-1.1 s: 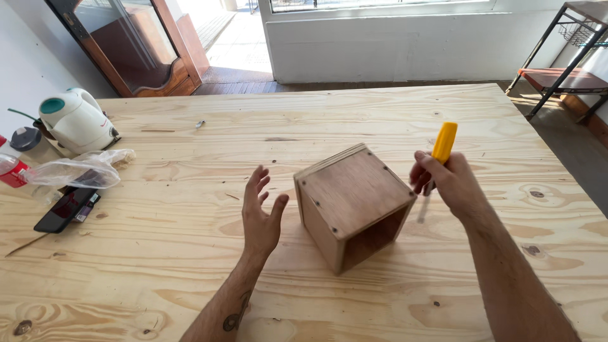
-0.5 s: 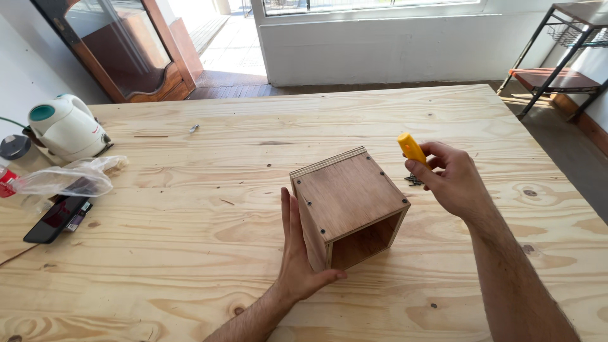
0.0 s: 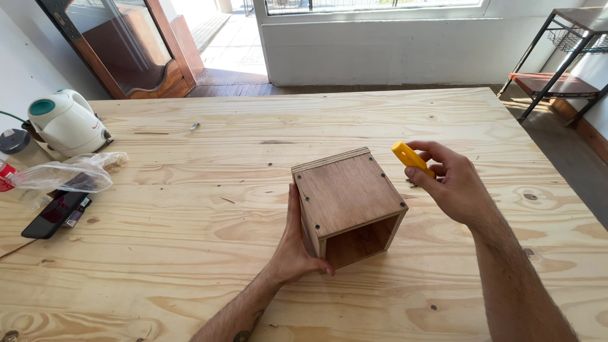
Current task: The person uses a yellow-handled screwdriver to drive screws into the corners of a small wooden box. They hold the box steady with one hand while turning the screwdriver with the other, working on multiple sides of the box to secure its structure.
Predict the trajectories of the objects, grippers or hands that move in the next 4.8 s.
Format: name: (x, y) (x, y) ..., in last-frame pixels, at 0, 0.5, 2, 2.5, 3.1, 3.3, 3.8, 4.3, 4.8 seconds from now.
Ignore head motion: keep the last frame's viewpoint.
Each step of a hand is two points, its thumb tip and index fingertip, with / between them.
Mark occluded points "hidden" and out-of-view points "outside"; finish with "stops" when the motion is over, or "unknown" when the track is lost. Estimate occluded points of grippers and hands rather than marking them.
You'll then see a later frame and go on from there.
yellow-handled screwdriver: (418, 165) (414, 178) (488, 168) (448, 167) (445, 178) (442, 177) (431, 167) (428, 169) (418, 172)
right hand: (408, 173)/(405, 150) (413, 187)/(403, 169) (484, 167)/(551, 105) (443, 170)/(491, 113) (438, 182)/(475, 137) (442, 161)/(468, 141) (438, 155)/(433, 144) (425, 152)/(407, 144) (413, 139)/(387, 175)

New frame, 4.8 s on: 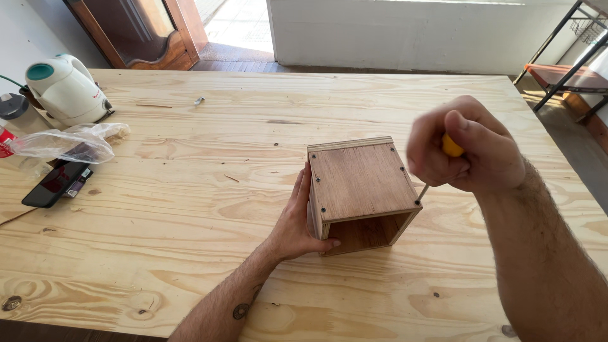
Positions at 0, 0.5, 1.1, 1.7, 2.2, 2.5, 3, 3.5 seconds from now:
yellow-handled screwdriver: (442, 161) (440, 168) (515, 186) (427, 256) (419, 241) (421, 242) (413, 243) (424, 191)
small wooden box: (362, 195) (362, 193) (360, 195) (358, 190) (359, 185) (359, 189) (345, 179) (318, 173)
left hand: (338, 243)/(304, 165) (337, 242)/(305, 164) (338, 245)/(303, 166) (340, 243)/(297, 159) (372, 224)/(381, 182) (366, 188)/(364, 173) (342, 135)/(338, 136) (290, 153)/(280, 153)
right hand: (442, 124)/(407, 162) (451, 89)/(428, 144) (581, 131)/(571, 151) (414, 215)/(404, 205) (435, 204)/(420, 197) (441, 206)/(426, 200) (425, 204)/(410, 201) (445, 192)/(440, 188)

